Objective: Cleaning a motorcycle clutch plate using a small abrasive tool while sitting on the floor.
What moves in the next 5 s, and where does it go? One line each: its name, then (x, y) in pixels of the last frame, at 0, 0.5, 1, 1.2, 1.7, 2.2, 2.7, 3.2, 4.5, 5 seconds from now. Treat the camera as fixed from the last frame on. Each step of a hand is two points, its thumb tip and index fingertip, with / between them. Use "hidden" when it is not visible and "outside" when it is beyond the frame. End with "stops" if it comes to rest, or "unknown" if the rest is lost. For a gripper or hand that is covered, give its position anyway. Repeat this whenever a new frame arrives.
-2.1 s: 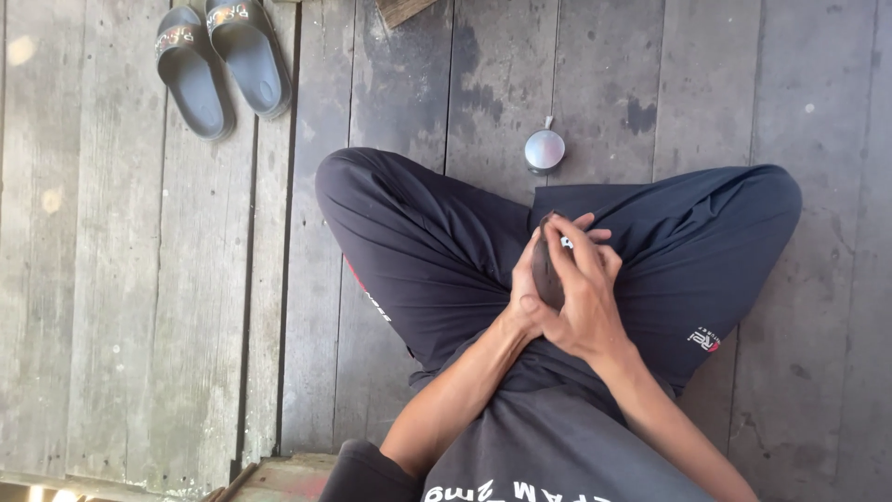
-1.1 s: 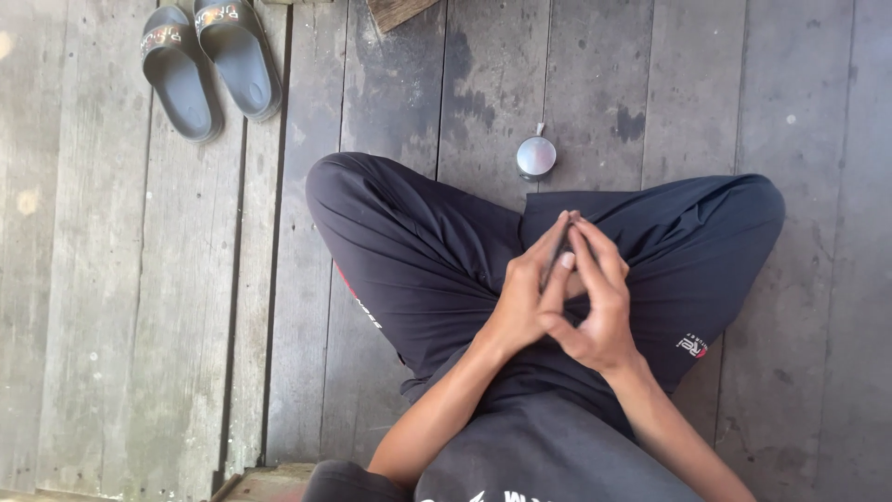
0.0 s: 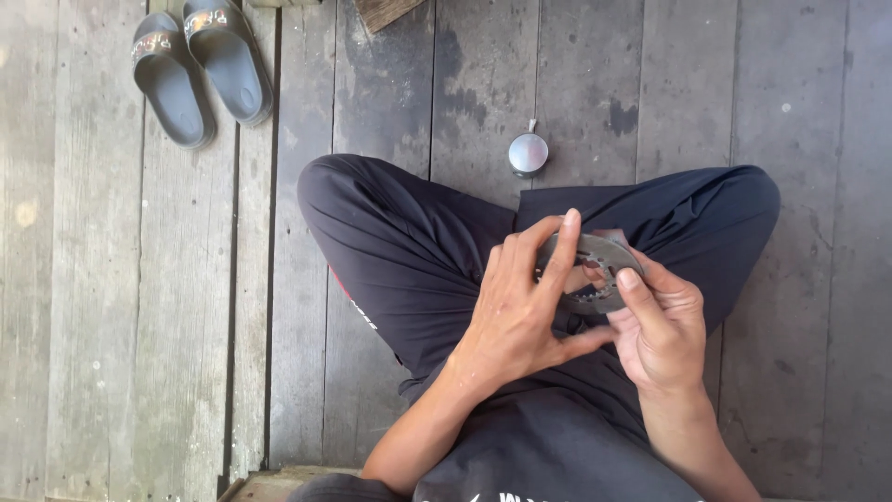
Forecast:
round metal clutch plate: (590, 273) (563, 289) (558, 344) (560, 345) (554, 353) (573, 382) (577, 397) (610, 378) (555, 340) (555, 329)
small folded piece of sandpaper: (613, 240) (603, 322) (604, 347) (601, 351) (591, 335) (614, 335) (615, 337) (650, 322) (617, 318) (616, 327)
left hand: (611, 325)/(577, 213) (548, 294)/(546, 216) (614, 423)/(513, 324) (603, 433)/(500, 323) (592, 428)/(500, 329) (634, 444)/(552, 388) (672, 443)/(573, 440) (535, 380)/(543, 271) (539, 326)/(561, 326) (545, 316)/(561, 320)
right hand: (628, 279)/(623, 246) (584, 331)/(612, 340) (601, 380)/(598, 377) (597, 368)/(613, 379) (590, 366)/(598, 368) (598, 356)/(616, 364) (603, 368)/(615, 365) (654, 340)/(655, 350) (611, 354)/(629, 335) (600, 333)/(600, 306)

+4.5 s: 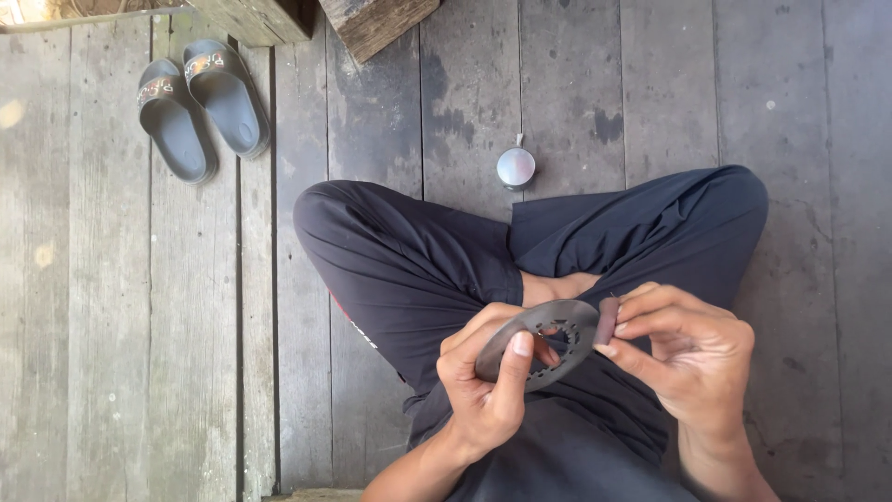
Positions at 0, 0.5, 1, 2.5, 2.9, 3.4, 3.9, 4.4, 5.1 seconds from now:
round metal clutch plate: (539, 346) (540, 335) (544, 340) (549, 338) (540, 332) (542, 327) (514, 289) (535, 297) (542, 328)
small folded piece of sandpaper: (606, 322) (607, 331) (606, 319) (592, 315) (593, 324) (604, 300) (575, 347) (582, 320) (591, 309)
left hand: (524, 333)/(545, 332) (529, 323)/(546, 326) (534, 314)/(540, 336) (529, 317)/(538, 332) (516, 315)/(532, 323) (495, 315)/(519, 338) (460, 284)/(485, 298) (473, 289)/(497, 311) (502, 304)/(515, 344)
right hand: (604, 357)/(619, 338) (592, 338)/(590, 310) (597, 329)/(591, 336) (595, 326)/(586, 321) (598, 333)/(579, 309) (603, 315)/(593, 301) (583, 355)/(588, 302) (580, 331)/(580, 329) (592, 311)/(578, 315)

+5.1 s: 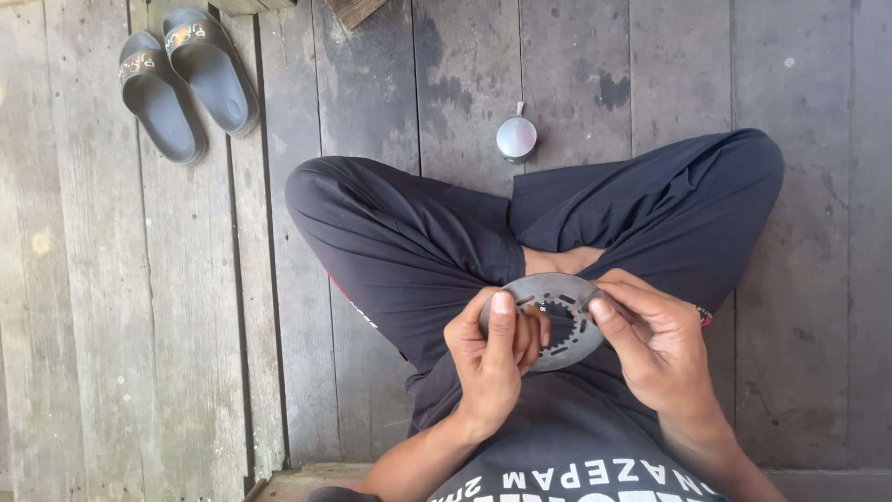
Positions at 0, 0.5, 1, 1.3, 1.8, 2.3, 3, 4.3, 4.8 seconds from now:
round metal clutch plate: (545, 322) (559, 332) (541, 317) (538, 324) (532, 329) (535, 328) (531, 325) (563, 299) (556, 307)
small folded piece of sandpaper: (596, 298) (598, 293) (601, 304) (600, 308) (588, 307) (581, 297) (591, 307) (563, 293) (571, 298)
left hand: (502, 298)/(517, 339) (512, 298)/(527, 338) (510, 287)/(529, 316) (510, 294)/(523, 331) (510, 300)/(528, 326) (507, 302)/(527, 326) (497, 294)/(514, 331) (497, 290)/(555, 298) (492, 303)/(564, 301)
right hand: (597, 301)/(583, 305) (595, 308)/(586, 304) (591, 314)/(573, 303) (581, 318)/(567, 298) (574, 310)/(564, 319) (571, 306)/(556, 305) (567, 313)/(551, 306) (542, 292)/(579, 231) (542, 311)/(573, 242)

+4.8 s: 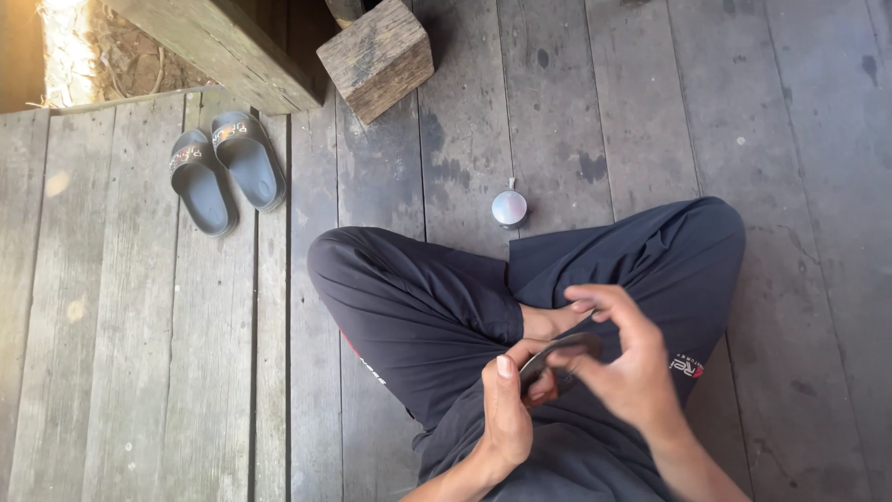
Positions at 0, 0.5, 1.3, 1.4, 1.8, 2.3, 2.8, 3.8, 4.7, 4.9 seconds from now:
small folded piece of sandpaper: (571, 351) (577, 355) (587, 361) (573, 367) (588, 364) (575, 367) (597, 359) (605, 331) (587, 363) (576, 358)
left hand: (500, 354)/(566, 355) (550, 389)/(582, 359) (516, 376)/(574, 376) (519, 375)/(572, 372) (517, 367)/(573, 378) (505, 355)/(571, 377) (496, 345)/(558, 388) (499, 339)/(530, 354) (507, 325)/(571, 306) (508, 327)/(569, 305)
right hand: (546, 364)/(569, 302) (566, 381)/(569, 342) (565, 372)/(567, 359) (558, 377)/(566, 358) (565, 377)/(578, 365) (563, 381)/(577, 362) (580, 373)/(566, 353) (592, 337)/(587, 322) (584, 375)/(602, 361) (583, 377)/(586, 354)

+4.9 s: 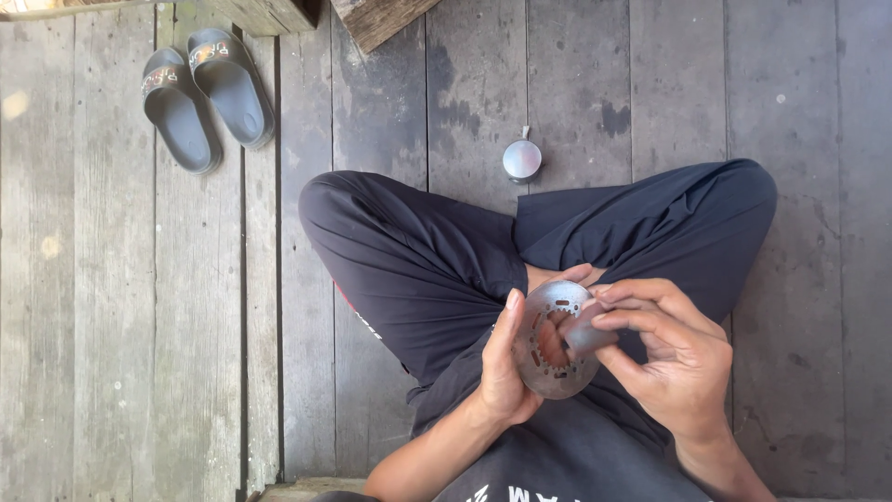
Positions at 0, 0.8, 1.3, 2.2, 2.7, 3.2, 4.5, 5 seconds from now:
small folded piece of sandpaper: (587, 329) (574, 306) (578, 324) (548, 310) (553, 300) hidden (550, 303) (546, 311)
left hand: (516, 294)/(583, 271) (513, 285)/(591, 267) (515, 278)/(609, 268) (527, 285)/(596, 271) (537, 286)/(597, 282) (535, 291)/(576, 296) (529, 287)/(574, 295) (524, 289)/(562, 299)
right hand: (592, 349)/(600, 327) (589, 329)/(609, 287) (598, 343)/(588, 308) (555, 340)/(540, 317) (564, 340)/(537, 328) (561, 325)/(547, 307) (558, 329)/(546, 306) (566, 330)/(543, 306)

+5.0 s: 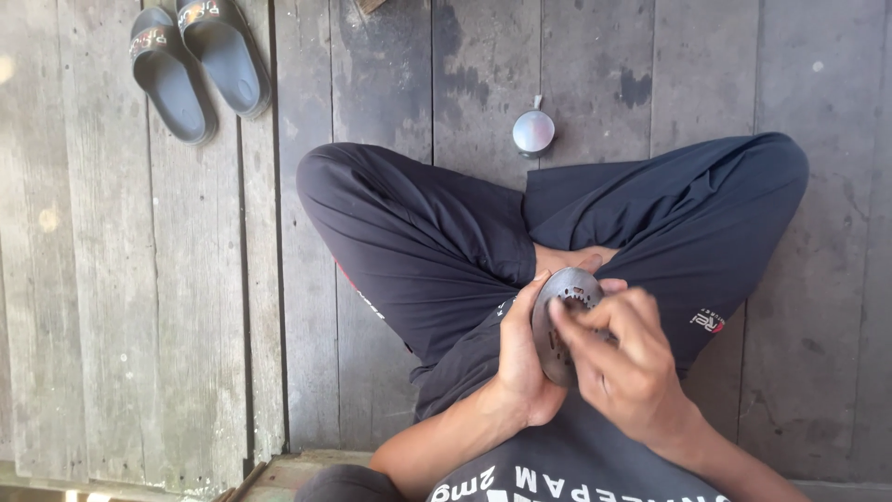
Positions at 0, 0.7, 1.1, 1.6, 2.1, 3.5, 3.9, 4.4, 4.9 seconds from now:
small folded piece of sandpaper: (560, 307) (563, 301) (573, 288) (560, 317) hidden (564, 279) (557, 297) (539, 315) (563, 278)
left hand: (536, 280)/(577, 290) (544, 284)/(592, 280) (552, 285)/(593, 293) (552, 287)/(591, 299) (549, 289)/(600, 271) (541, 274)/(586, 248) (538, 276)/(594, 248) (540, 282)/(588, 260) (527, 287)/(583, 247)
right hand: (580, 326)/(557, 303) (580, 316)/(561, 294) (579, 314)/(561, 296) (568, 322)/(562, 312) (554, 336)/(543, 327) (569, 310)/(554, 294) (563, 324)/(547, 311) (575, 312)/(556, 287) (568, 321)/(551, 293)

